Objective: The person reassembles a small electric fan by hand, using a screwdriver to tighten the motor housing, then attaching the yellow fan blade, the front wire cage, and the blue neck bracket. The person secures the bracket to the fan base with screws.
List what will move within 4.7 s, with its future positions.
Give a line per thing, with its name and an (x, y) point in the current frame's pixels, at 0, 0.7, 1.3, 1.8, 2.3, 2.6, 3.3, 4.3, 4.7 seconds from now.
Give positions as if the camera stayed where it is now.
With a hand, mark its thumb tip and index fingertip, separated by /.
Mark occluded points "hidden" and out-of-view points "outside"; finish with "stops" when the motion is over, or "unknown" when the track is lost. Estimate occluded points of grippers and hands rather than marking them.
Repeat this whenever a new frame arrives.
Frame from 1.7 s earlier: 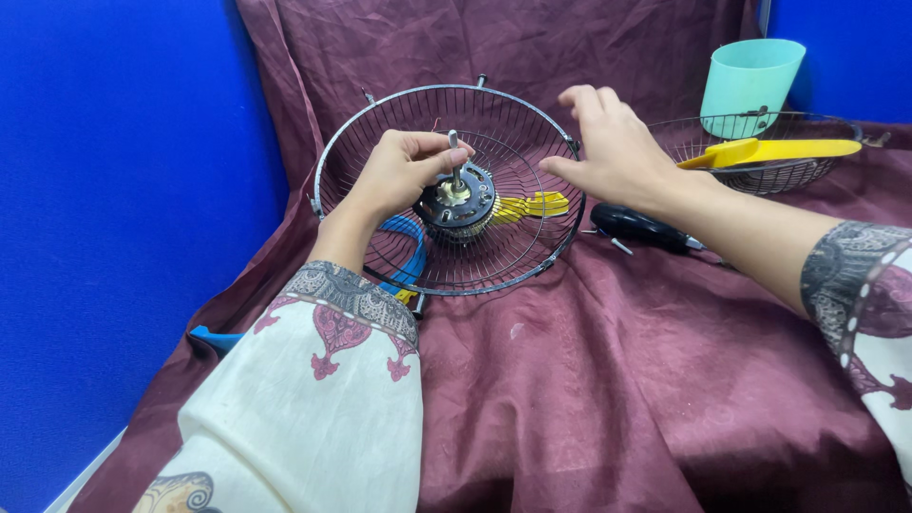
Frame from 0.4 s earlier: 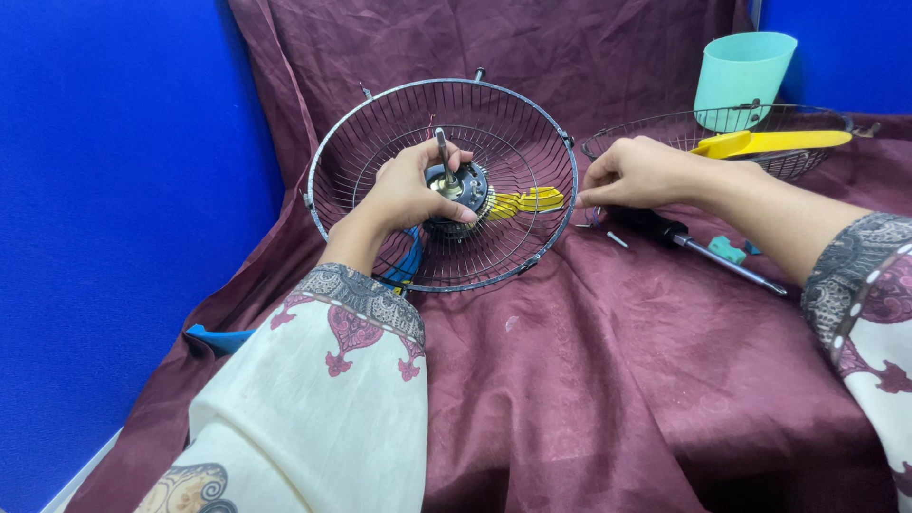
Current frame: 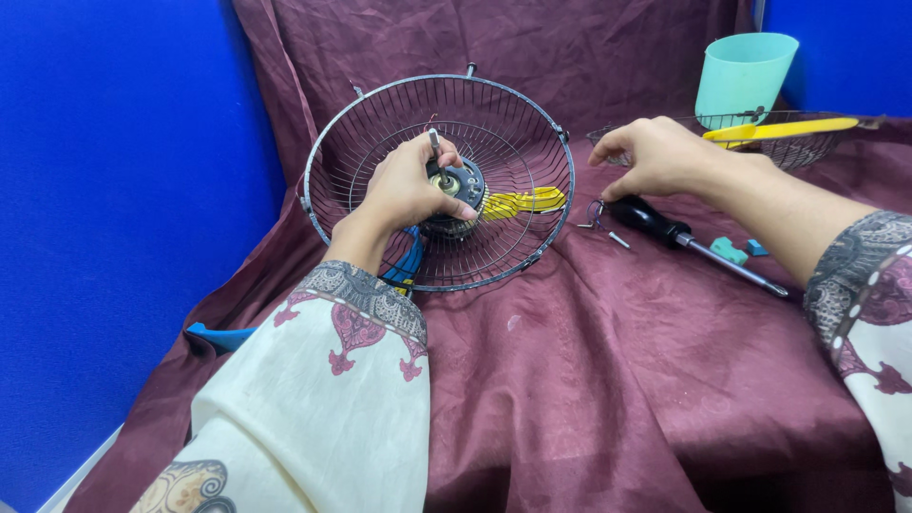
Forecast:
black-handled screwdriver: (681, 239) (680, 231) (637, 144) (568, 76) (655, 124) (697, 175) (697, 182) (451, 165) (451, 161)
left hand: (467, 219)/(442, 172) (473, 221)/(445, 166) (474, 213)/(453, 165) (474, 212)/(449, 163) (448, 229)/(455, 171) (440, 226)/(458, 180) (438, 221)/(459, 179) (454, 213)/(455, 149) (455, 215)/(454, 156)
right hand: (612, 195)/(597, 161) (652, 217)/(628, 186) (608, 110)/(642, 140) (577, 39)/(590, 22) (666, 162)/(680, 146) (705, 231)/(693, 215) (715, 232)/(700, 219) (458, 172)/(440, 156) (445, 178)/(438, 153)

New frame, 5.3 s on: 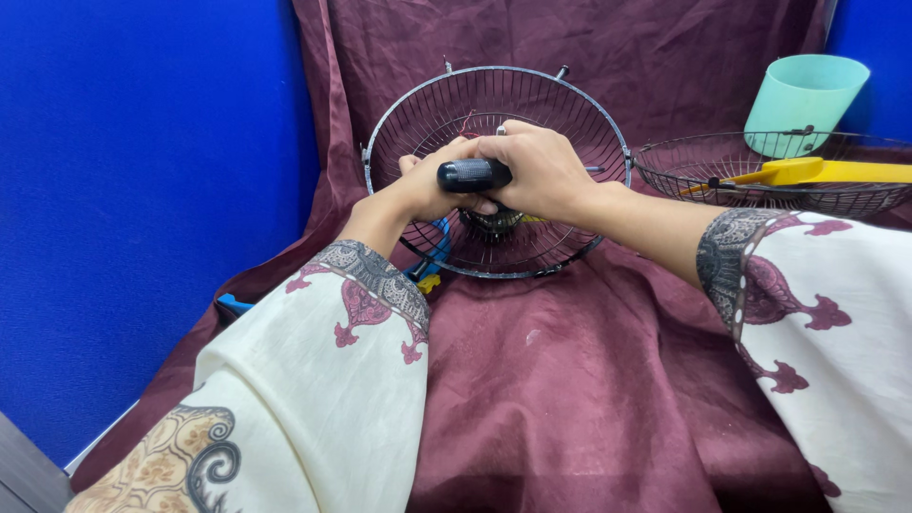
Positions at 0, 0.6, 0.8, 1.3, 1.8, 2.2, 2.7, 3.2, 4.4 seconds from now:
black-handled screwdriver: (499, 174) (492, 211) (497, 225) (504, 231) (501, 224) (503, 210) (513, 205) (538, 116) (526, 103)
left hand: (490, 216)/(496, 166) (470, 215)/(506, 153) (466, 226)/(509, 166) (470, 217)/(508, 163) (482, 215)/(504, 161) (479, 196)/(502, 143) (484, 190)/(507, 151) (475, 196)/(508, 152) (476, 197)/(499, 145)
right hand: (489, 190)/(477, 163) (506, 213)/(487, 202) (513, 221)/(496, 212) (522, 230)/(502, 217) (515, 228)/(494, 208) (517, 215)/(492, 195) (531, 215)/(477, 194) (509, 71)/(523, 90) (510, 102)/(520, 105)

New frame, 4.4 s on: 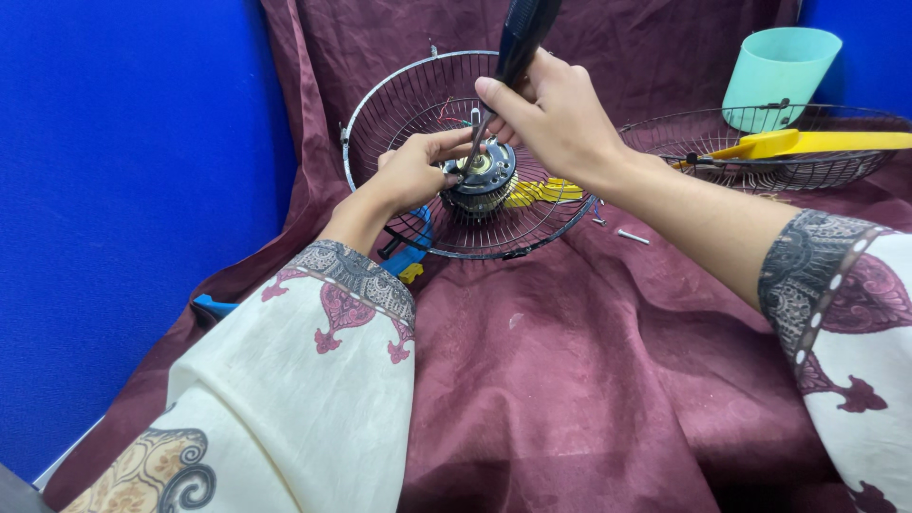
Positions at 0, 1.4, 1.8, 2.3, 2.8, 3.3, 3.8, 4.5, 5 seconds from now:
black-handled screwdriver: (502, 83) (470, 68) (457, 75) (458, 70) (445, 75) (461, 63) (453, 72) (441, 68) (436, 73)
left hand: (456, 183)/(477, 128) (465, 175)/(479, 132) (468, 174)/(474, 138) (486, 202)/(479, 139) stops
right hand: (485, 82)/(496, 85) (444, 83)/(453, 32) (443, 98)/(459, 72) (444, 95)/(458, 75) (438, 101)/(455, 65) (443, 78)/(476, 48) (441, 93)/(464, 65) (430, 92)/(454, 66) (429, 92)/(417, 71)

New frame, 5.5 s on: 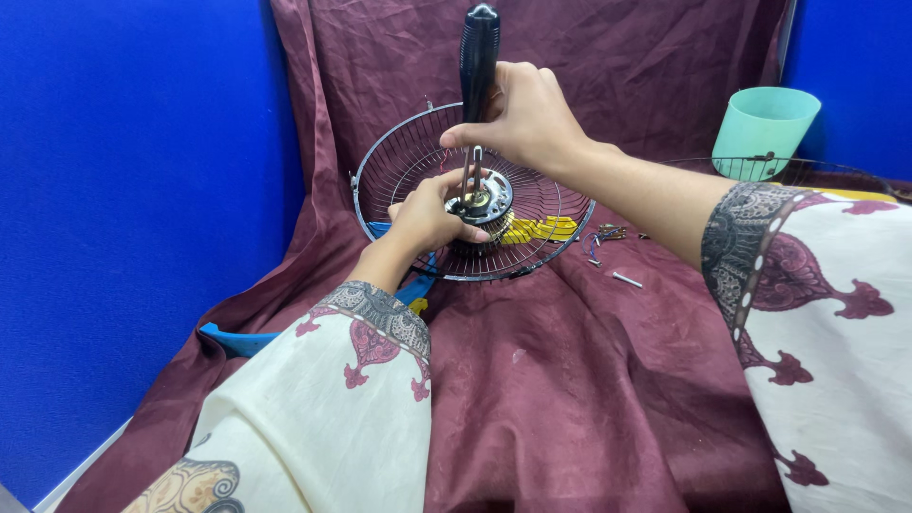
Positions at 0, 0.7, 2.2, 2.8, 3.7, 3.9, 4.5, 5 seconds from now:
black-handled screwdriver: (473, 111) (465, 115) (457, 125) (695, 93) (645, 259) (652, 260) (659, 276) (659, 276)
yellow fan blade: (841, 194) (841, 194) (841, 194) (841, 194) (841, 194) (841, 194) (841, 194) (765, 201)
left hand: (486, 244)/(485, 173) (487, 246)/(483, 177) (485, 244)/(481, 171) (474, 229)/(471, 177) (466, 184)/(456, 179) (482, 177)/(470, 171) (504, 183)/(492, 180) (499, 192)/(497, 170)
right hand: (451, 140)/(481, 111) (452, 133)/(464, 103) (447, 142)/(449, 129) (714, 56)/(683, 74) (617, 282)/(643, 265) (616, 280)/(645, 264) (629, 234)/(644, 230) (745, 218)/(785, 186)

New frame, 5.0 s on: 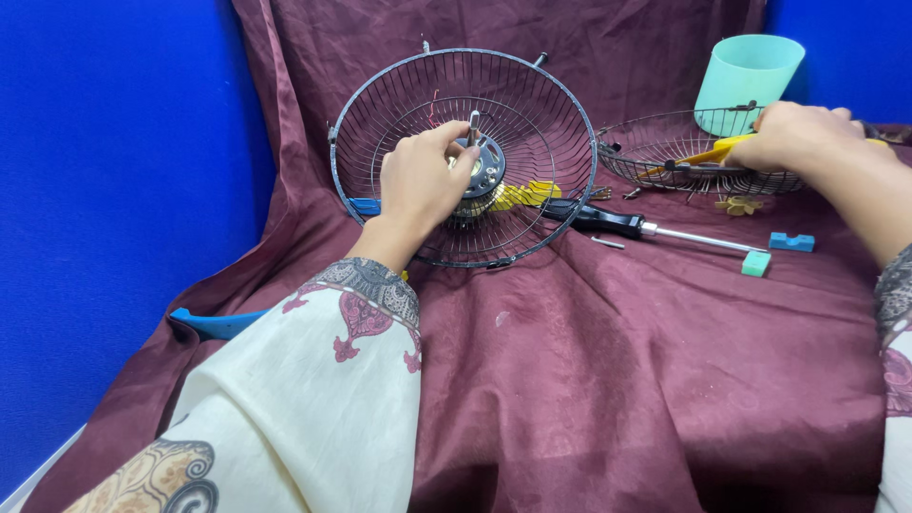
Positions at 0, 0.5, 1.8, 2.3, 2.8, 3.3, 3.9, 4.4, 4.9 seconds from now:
yellow fan blade: (741, 147) (726, 43) (482, 115) (484, 113) (480, 115) stops
left hand: (473, 153)/(470, 130) (438, 180)/(475, 126) (488, 199)/(471, 149) (495, 211)/(474, 152) (483, 187)/(476, 157) (474, 155)/(463, 147) (474, 147)/(470, 149) (475, 149)/(471, 145) (475, 157)/(466, 144)
right hand: (722, 167)/(761, 132) (702, 88)/(763, 39) (481, 157)/(505, 99) (477, 153)/(509, 100) (478, 159)/(505, 99) (460, 128)/(489, 93) (488, 138)/(459, 108) (492, 133)/(472, 96) (504, 171)/(505, 161)

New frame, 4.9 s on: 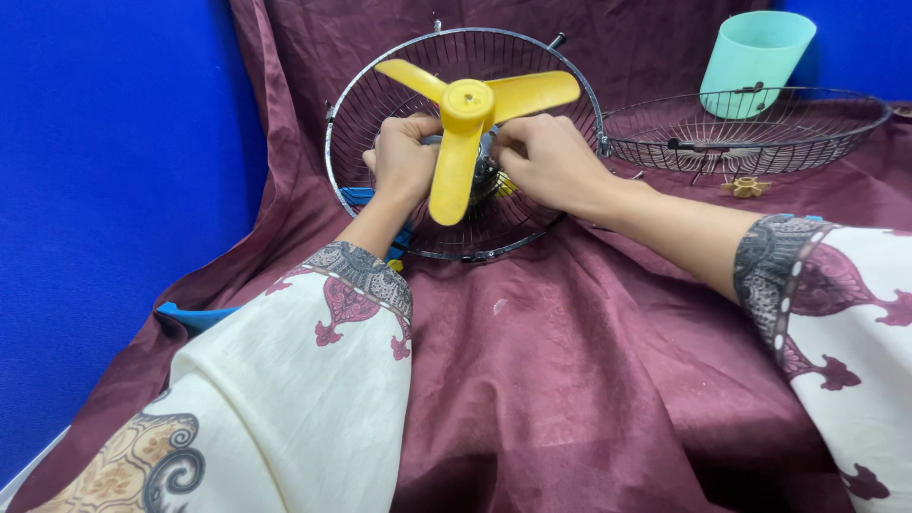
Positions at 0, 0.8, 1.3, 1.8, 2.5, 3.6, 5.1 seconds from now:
fan motor with rear wire cage: (466, 148) (465, 150) (469, 148) (462, 147) (459, 150) (459, 151) (461, 167)
yellow fan blade: (467, 104) (475, 101) (476, 98) (465, 97) (462, 96) (466, 98) (447, 102)
left hand: (464, 141)/(454, 127) (456, 103)/(457, 128) (458, 102)/(468, 112) (459, 87)/(472, 109) (442, 82)/(463, 104) (447, 93)/(463, 103) (420, 92)/(442, 111)
right hand: (493, 154)/(494, 144) (471, 141)/(477, 130) (482, 142)/(470, 129) (468, 139)/(464, 138) (462, 155)/(456, 139) (461, 147)/(469, 141) (462, 133)/(444, 66)

